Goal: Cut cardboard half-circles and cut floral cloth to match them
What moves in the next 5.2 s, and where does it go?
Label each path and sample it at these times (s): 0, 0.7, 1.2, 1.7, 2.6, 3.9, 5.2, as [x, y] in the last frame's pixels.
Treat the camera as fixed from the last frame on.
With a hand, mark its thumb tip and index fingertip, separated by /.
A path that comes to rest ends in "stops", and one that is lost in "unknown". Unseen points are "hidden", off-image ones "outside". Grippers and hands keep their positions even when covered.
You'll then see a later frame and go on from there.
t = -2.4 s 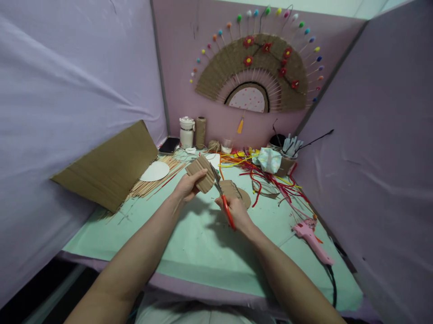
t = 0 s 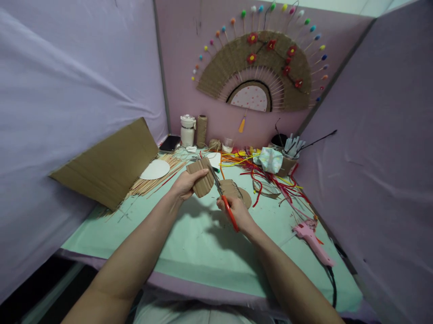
small rounded cardboard piece: [201, 177] [202, 178] [203, 180] [205, 183] [202, 184] [202, 185] [207, 188]
left hand: [210, 169]/[206, 166] [211, 172]/[206, 168] [213, 173]/[209, 169] [215, 177]/[212, 173] [212, 176]/[210, 173] [211, 178]/[209, 178] [217, 181]/[214, 182]
right hand: [214, 200]/[220, 209] [219, 195]/[218, 206] [221, 195]/[217, 205] [220, 197]/[218, 207] [218, 199]/[223, 212] [218, 201]/[226, 213] [225, 205]/[224, 211]

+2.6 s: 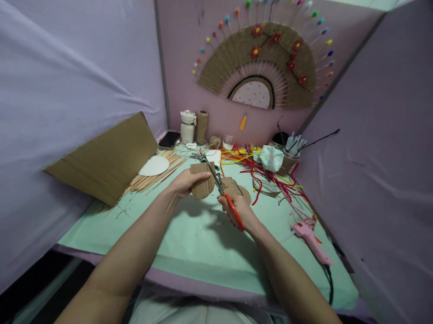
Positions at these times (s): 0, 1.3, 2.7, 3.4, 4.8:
small rounded cardboard piece: [202, 181] [202, 182] [207, 185] [208, 185] [205, 190]
left hand: [212, 173]/[210, 171] [211, 175]/[209, 176] [218, 179]/[215, 179] [218, 177]/[215, 177] [217, 181]/[215, 183]
right hand: [218, 197]/[223, 210] [218, 199]/[225, 211] [225, 203]/[224, 209] stops

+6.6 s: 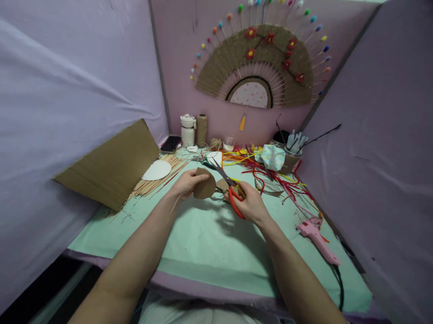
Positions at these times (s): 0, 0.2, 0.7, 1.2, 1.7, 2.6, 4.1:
right hand: [229, 193]/[231, 189] [225, 197]/[226, 187] [226, 198]/[227, 192] [228, 193]/[230, 192] [225, 199]/[228, 196] [223, 201]/[227, 193] [225, 195]/[229, 197]

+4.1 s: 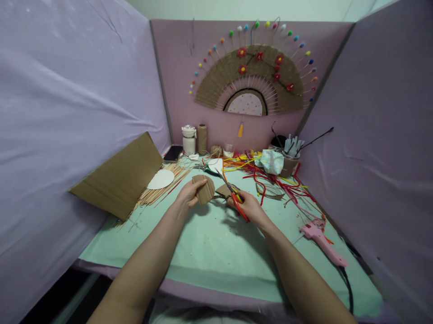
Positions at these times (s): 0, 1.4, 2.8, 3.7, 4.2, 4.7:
small rounded cardboard piece: [204, 189] [205, 194] [204, 196] [206, 198] [210, 201] [216, 197]
left hand: [207, 180]/[206, 178] [213, 187]/[213, 187] [211, 189]/[213, 188] [213, 189]/[216, 189] [218, 191]/[216, 195] [219, 185]/[218, 177]
right hand: [228, 200]/[232, 202] [226, 211]/[229, 200] [223, 209]/[225, 206] [224, 208]/[225, 206] [229, 196]/[234, 200] unknown

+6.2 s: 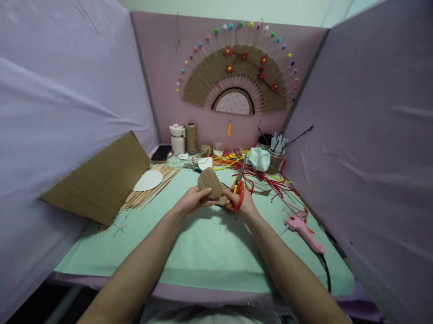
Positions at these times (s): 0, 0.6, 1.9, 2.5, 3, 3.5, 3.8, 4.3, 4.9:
red-handled scissors: [239, 184] [230, 189] [215, 201] [215, 201] [215, 202] [213, 203] [214, 203] [213, 205] [212, 207]
corrugated cardboard half-circle: [210, 184] [197, 176] [191, 175] [191, 175] [189, 173] [189, 177] [189, 178] [189, 177] [190, 184]
left hand: [213, 189]/[216, 189] [207, 183]/[207, 184] [200, 181]/[201, 180] [200, 182]/[201, 183] [196, 176]/[197, 178] [195, 177]/[193, 175] [195, 177]/[194, 175] [194, 175]/[193, 175] [193, 178]/[193, 178]
right hand: [222, 189]/[231, 188] [221, 188]/[223, 195] [207, 206]/[212, 213] [207, 204]/[214, 214] [207, 206]/[215, 215] [204, 206]/[209, 217] stops

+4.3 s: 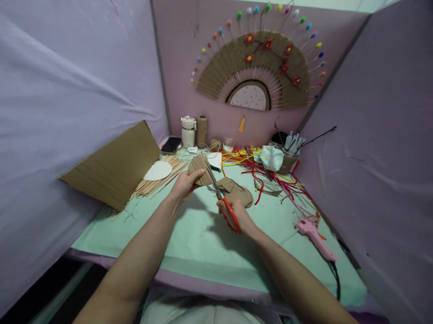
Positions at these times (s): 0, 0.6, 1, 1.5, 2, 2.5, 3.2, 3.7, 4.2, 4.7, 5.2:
corrugated cardboard half-circle: [200, 170] [202, 177] [201, 177] [200, 181] [202, 182] [201, 182] [207, 186] [209, 189] stops
left hand: [205, 168]/[203, 168] [205, 171]/[204, 171] [205, 170]/[203, 171] [202, 169]/[198, 176] [203, 170]/[202, 176] [200, 168]/[200, 173] [206, 172]/[204, 179] [209, 174]/[204, 182] [209, 175]/[202, 183] [212, 175]/[207, 183] [211, 175]/[207, 182]
right hand: [213, 202]/[220, 213] [214, 201]/[218, 214] [213, 203]/[217, 215] [212, 204]/[217, 216] [213, 204]/[217, 217] [211, 204]/[217, 217] [222, 196]/[218, 216] [219, 199]/[220, 217] [220, 202]/[216, 218] [220, 199]/[217, 218] [216, 198]/[221, 219]

